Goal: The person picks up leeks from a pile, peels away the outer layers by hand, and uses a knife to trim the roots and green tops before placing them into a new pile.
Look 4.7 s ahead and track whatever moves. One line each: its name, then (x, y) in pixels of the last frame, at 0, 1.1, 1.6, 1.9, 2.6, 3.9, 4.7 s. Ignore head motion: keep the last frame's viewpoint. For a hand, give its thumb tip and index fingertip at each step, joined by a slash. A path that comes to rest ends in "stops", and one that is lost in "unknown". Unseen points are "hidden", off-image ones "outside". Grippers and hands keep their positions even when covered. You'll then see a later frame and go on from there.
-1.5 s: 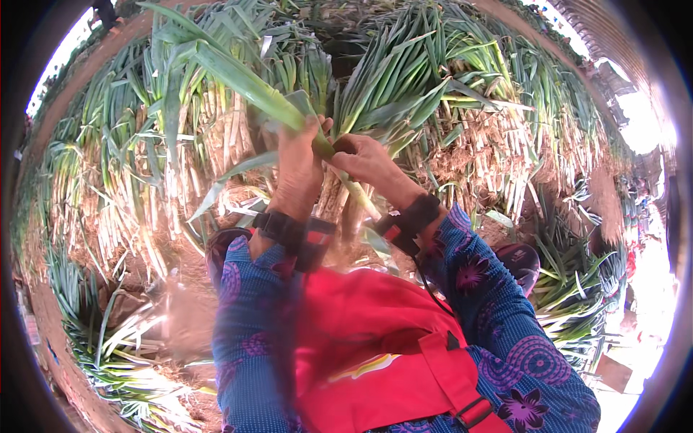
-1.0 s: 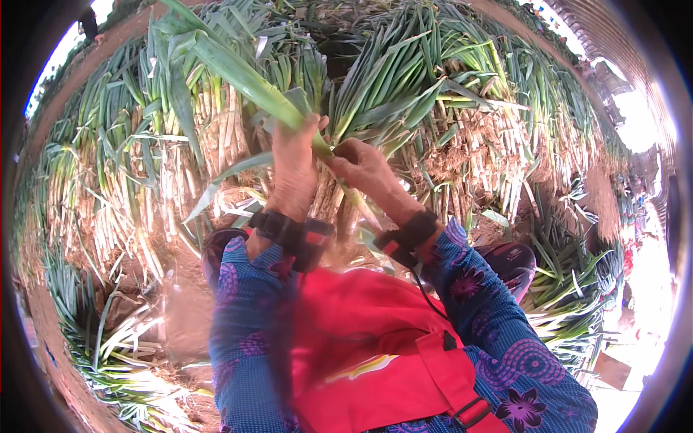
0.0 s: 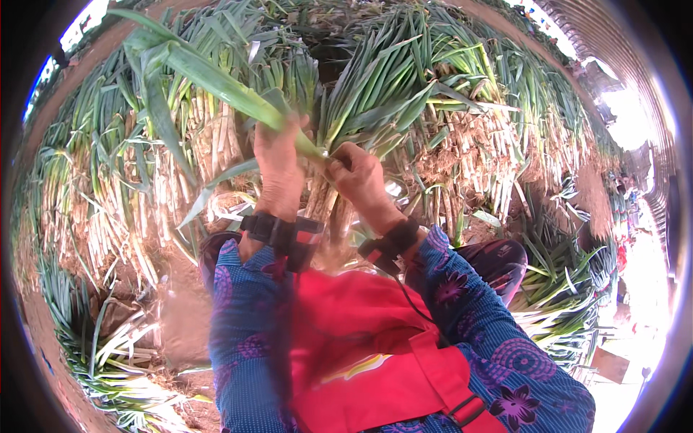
leek with long slender white stalk: (306, 146) (279, 157) (314, 150) (314, 155) (294, 163) (342, 169) (346, 172)
left hand: (297, 117)/(284, 107) (242, 127)/(247, 122) (296, 122)/(297, 109) (281, 116)/(296, 110) (229, 111)/(247, 110) (343, 152)/(337, 146) (352, 146)/(347, 137)
right hand: (329, 164)/(333, 161) (474, 167)/(472, 166) (330, 162)/(332, 150) (363, 149)/(358, 156) (498, 176)/(495, 175) (352, 169)/(344, 173) (361, 174)/(351, 170)

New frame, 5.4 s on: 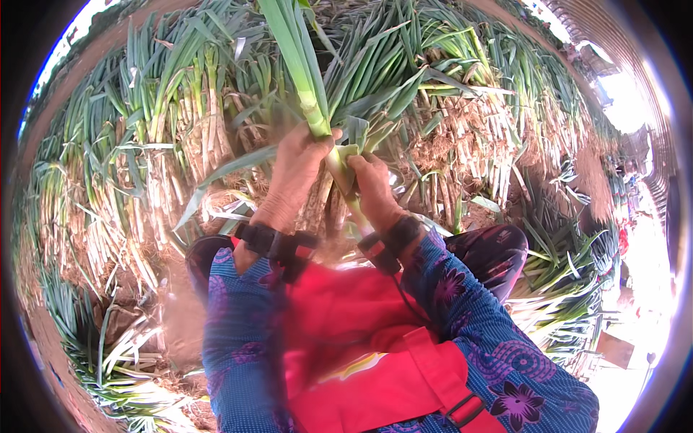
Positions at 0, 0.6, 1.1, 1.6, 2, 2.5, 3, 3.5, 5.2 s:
leek with long slender white stalk: (334, 160) (312, 147) (234, 154) (221, 171) (272, 164) (254, 156) (253, 170) (254, 162) (246, 164)
long green outer leek leaf: (355, 132) (367, 160) (437, 163) (460, 197) stops
left hand: (333, 137)/(332, 124) (306, 126)/(305, 110) (170, 131)/(174, 123) (222, 155)/(218, 148) (255, 120)/(243, 133) (224, 123)/(236, 124) (192, 132)/(206, 133) (169, 148)/(172, 144) (205, 143)/(207, 143)
right hand: (352, 161)/(342, 158) (379, 168)/(367, 162) (480, 180)/(480, 179) (379, 178)/(377, 165) (321, 208)/(315, 199) (311, 200)/(317, 193) (408, 152)/(406, 153) (508, 164)/(502, 163) (490, 193)/(470, 180)

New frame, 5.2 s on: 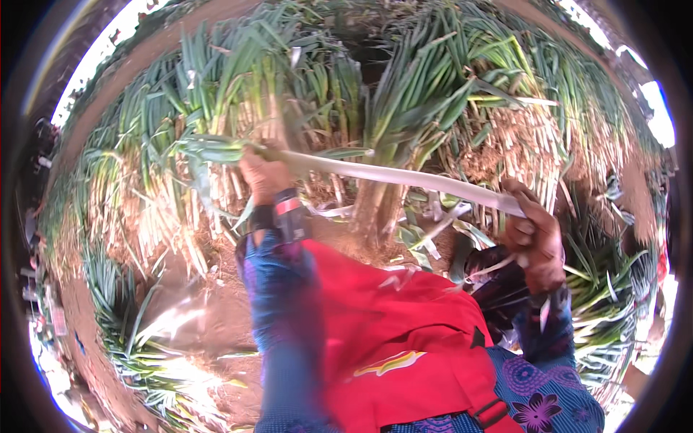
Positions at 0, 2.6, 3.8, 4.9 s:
leek with long slender white stalk: (309, 162) (545, 223) hidden hidden
left hand: (271, 142)/(272, 143) outside (315, 139)/(326, 136) (299, 135)/(305, 135)
right hand: (525, 200)/(508, 189) (535, 339)/(542, 331) (570, 206)/(567, 204) (376, 182)/(370, 189)

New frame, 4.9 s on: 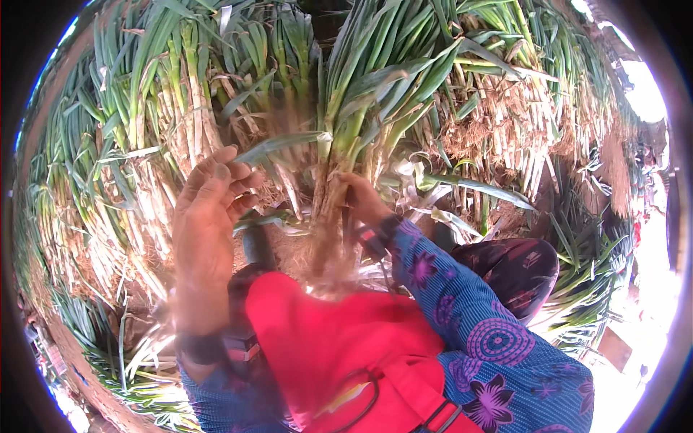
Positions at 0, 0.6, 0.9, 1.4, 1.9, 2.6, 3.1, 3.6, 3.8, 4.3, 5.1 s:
thick leek with broad green leaves: (344, 162) (494, 194) (530, 264) (580, 206) (334, 134) (210, 169) (227, 171) (309, 135) (330, 120) (337, 150) (319, 196)
left hand: (218, 165)/(231, 153) (391, 177)/(392, 172) (522, 236)/(515, 225) (598, 149)/(580, 106) (290, 72)/(268, 25) (114, 156)/(131, 142) (169, 134)/(184, 110) (268, 123)/(277, 90) (297, 124)/(306, 98) (329, 142)/(325, 128) (410, 176)/(435, 166)
right hand: (344, 173)/(337, 177) (512, 223)/(491, 235) (541, 334)/(522, 321) (570, 296)/(544, 265) (400, 203)/(371, 180) (491, 157)/(485, 157) (506, 190)/(507, 182) (395, 252)/(388, 227) (419, 247)/(418, 222) (435, 270)/(427, 256) (464, 309)/(425, 291)

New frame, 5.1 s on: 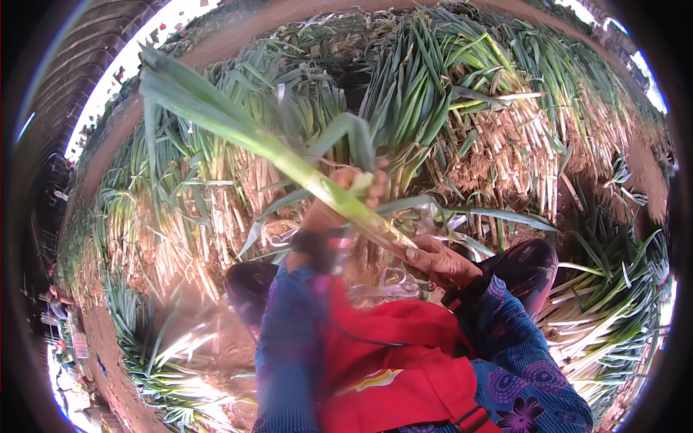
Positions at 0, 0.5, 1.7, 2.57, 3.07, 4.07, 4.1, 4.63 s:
thick leek with broad green leaves: (309, 176) (299, 158) (341, 191) (324, 187) (307, 178) (311, 176) (313, 177) (285, 172)
left hand: (359, 168)/(381, 165) (342, 207)/(343, 201) (390, 213)/(377, 200) (245, 190)/(251, 191) (283, 178)/(285, 168) (280, 173)/(291, 171) (290, 170)/(303, 167) (261, 144)/(270, 143)
right hand: (411, 253)/(392, 254) (400, 240)/(395, 227) (396, 235)/(403, 231) (393, 244)/(396, 235) (398, 244)/(388, 250) (404, 239)/(393, 258) (402, 238)/(393, 256) (354, 209)/(356, 218)

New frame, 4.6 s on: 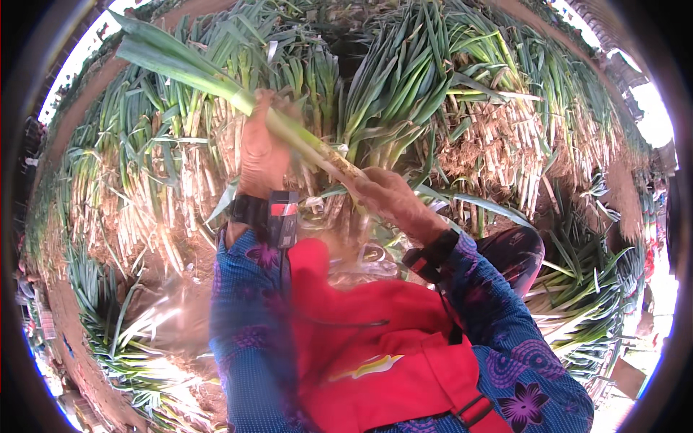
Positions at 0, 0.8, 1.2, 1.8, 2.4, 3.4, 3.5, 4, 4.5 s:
thick leek with broad green leaves: (287, 128) (272, 134) (250, 160) (229, 148) (229, 158) (232, 166) (234, 171) (220, 160) (237, 140)
left hand: (265, 92)/(273, 93) (232, 97)/(259, 92) (173, 132)/(187, 134) (177, 130)/(189, 128) (179, 131)/(187, 136) (181, 130)/(189, 136) (183, 130)/(191, 138) (193, 140)/(200, 142) (226, 134)/(246, 132)
right hand: (360, 178)/(356, 188) (373, 164)/(369, 167) (445, 163)/(444, 161) (381, 172)/(378, 150) (360, 208)/(361, 191) (367, 227)/(368, 219) (368, 236)/(368, 229) (423, 217)/(420, 208) (349, 207)/(350, 193)

